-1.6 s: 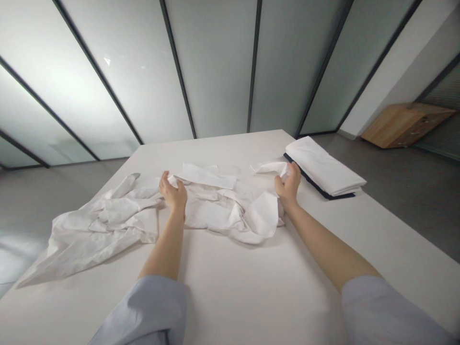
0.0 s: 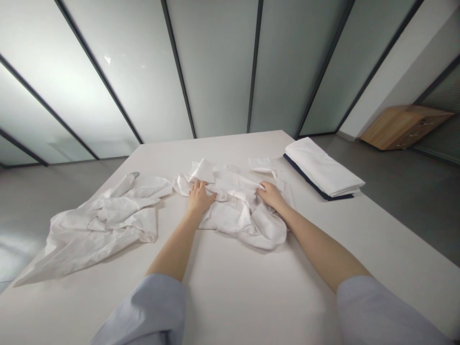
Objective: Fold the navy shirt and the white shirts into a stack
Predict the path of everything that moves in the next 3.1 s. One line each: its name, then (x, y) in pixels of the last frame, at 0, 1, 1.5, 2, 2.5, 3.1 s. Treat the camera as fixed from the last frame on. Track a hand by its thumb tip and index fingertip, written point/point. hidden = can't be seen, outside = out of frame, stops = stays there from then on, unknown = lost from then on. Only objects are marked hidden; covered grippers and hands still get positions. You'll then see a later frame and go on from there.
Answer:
white long-sleeved shirt: (234, 199) (235, 201) (240, 207) (236, 197) (235, 191) (232, 189)
left hand: (215, 193)/(208, 184) (218, 200)/(221, 192) (222, 204)/(232, 202) (198, 188)/(204, 184) (226, 200)/(217, 200) (224, 196)/(220, 194)
right hand: (259, 190)/(256, 190) (253, 195)/(251, 181) (255, 196)/(252, 194) (275, 182)/(270, 176) (263, 193)/(257, 190) (239, 207)/(237, 195)

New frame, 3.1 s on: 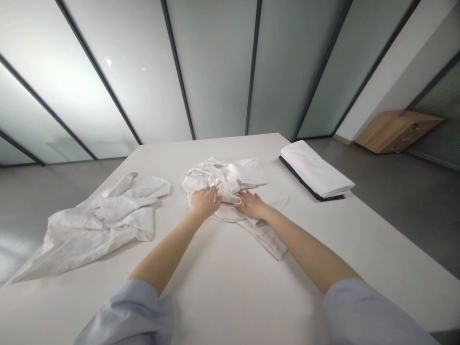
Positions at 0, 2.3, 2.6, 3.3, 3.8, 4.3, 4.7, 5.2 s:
white long-sleeved shirt: (229, 190) (228, 187) (228, 185) (227, 178) (226, 176) (226, 175) (225, 173) (222, 190)
left hand: (220, 196)/(216, 194) (214, 197)/(211, 190) (207, 194)/(203, 187) (219, 194)/(211, 190) (211, 204)/(211, 194) (194, 195)/(197, 189) (192, 184)/(193, 187) (191, 191)/(191, 197)
right hand: (235, 207)/(233, 196) (251, 190)/(247, 191) (255, 191)/(253, 187) (245, 208)/(249, 204) (250, 197)/(250, 192) (269, 192)/(265, 186) (276, 176)/(276, 178) (281, 170)/(282, 181)

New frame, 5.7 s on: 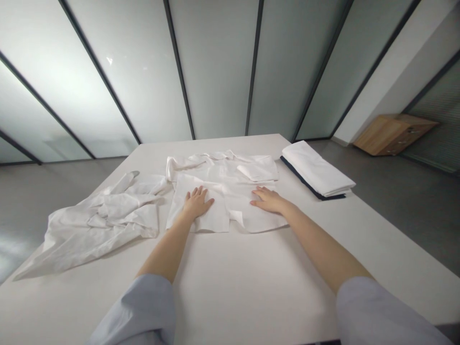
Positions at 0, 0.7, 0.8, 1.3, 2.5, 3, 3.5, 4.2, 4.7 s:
white long-sleeved shirt: (227, 190) (226, 181) (226, 182) (228, 182) (230, 197) (234, 213) (238, 226) (235, 219) (237, 222)
left hand: (212, 200)/(207, 192) (216, 199)/(211, 191) (214, 198)/(209, 191) (214, 196)/(213, 200) (216, 204)/(213, 193) (220, 194)/(216, 185) (222, 196)/(217, 184) (220, 164)/(215, 154) (231, 193)/(221, 183)
right hand: (251, 202)/(251, 194) (249, 190)/(249, 189) (243, 197)/(244, 198) (250, 194)/(251, 197) (248, 198)/(251, 196) (244, 195)/(244, 188) (247, 194)/(249, 191) (239, 161)/(241, 152) (246, 197)/(250, 188)

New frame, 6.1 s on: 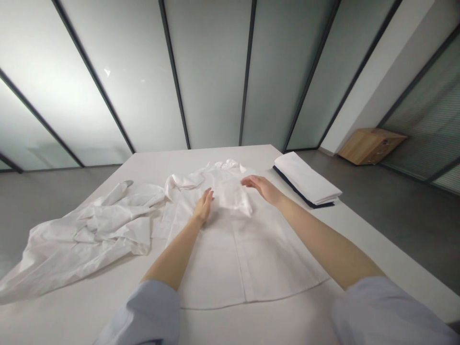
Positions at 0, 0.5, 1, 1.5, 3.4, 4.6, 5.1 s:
left hand: (209, 193)/(213, 189) (226, 212)/(221, 209) (220, 210)/(219, 207) (205, 226)/(206, 226) (210, 213)/(211, 203) (208, 234)/(206, 225) (201, 222)/(200, 213)
right hand: (249, 176)/(241, 183) (257, 201)/(254, 199) (261, 197)/(258, 197) (260, 197)/(258, 197) unknown

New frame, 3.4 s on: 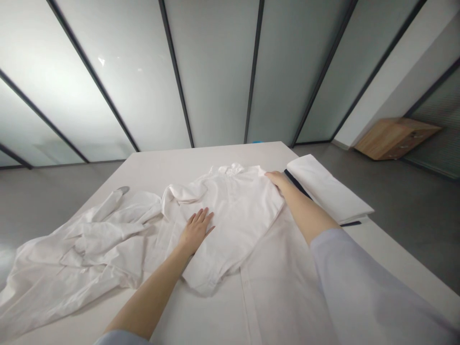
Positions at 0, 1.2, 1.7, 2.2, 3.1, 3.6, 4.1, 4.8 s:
left hand: (212, 226)/(214, 214) (209, 262)/(207, 245) (202, 241)/(201, 228) (212, 234)/(207, 218) (211, 234)/(207, 220) (186, 186)/(190, 182) unknown

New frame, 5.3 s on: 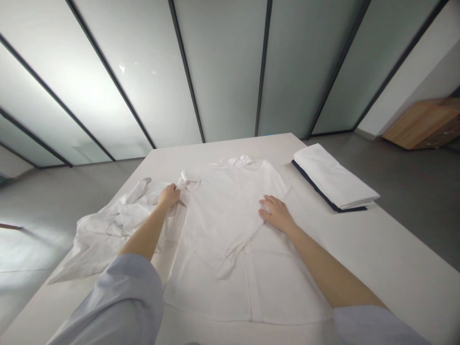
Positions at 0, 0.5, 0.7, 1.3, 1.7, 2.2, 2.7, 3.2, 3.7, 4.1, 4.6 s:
white long-sleeved shirt: (241, 232) (243, 232) (242, 232) (243, 232) (245, 233) (246, 232) (246, 231) (246, 232) (246, 231) (244, 241) (243, 237)
left hand: (176, 190)/(176, 190) (217, 177)/(219, 172) (210, 183)/(208, 175) (158, 171)/(152, 162) (215, 179)/(220, 171) (204, 203)/(207, 200) (203, 202)/(204, 193) (204, 202)/(204, 190) (200, 198)/(204, 194) (196, 183)/(195, 182) (198, 172)/(199, 175)
right hand: (261, 211)/(259, 203) (261, 210)/(259, 202) (261, 210)/(259, 202) (261, 210)/(259, 202) (267, 192)/(259, 195) (265, 218)/(262, 212) (271, 220)/(271, 225) (283, 219)/(286, 221) (284, 211)/(281, 204) (281, 211)/(280, 212) (287, 207)/(286, 210)

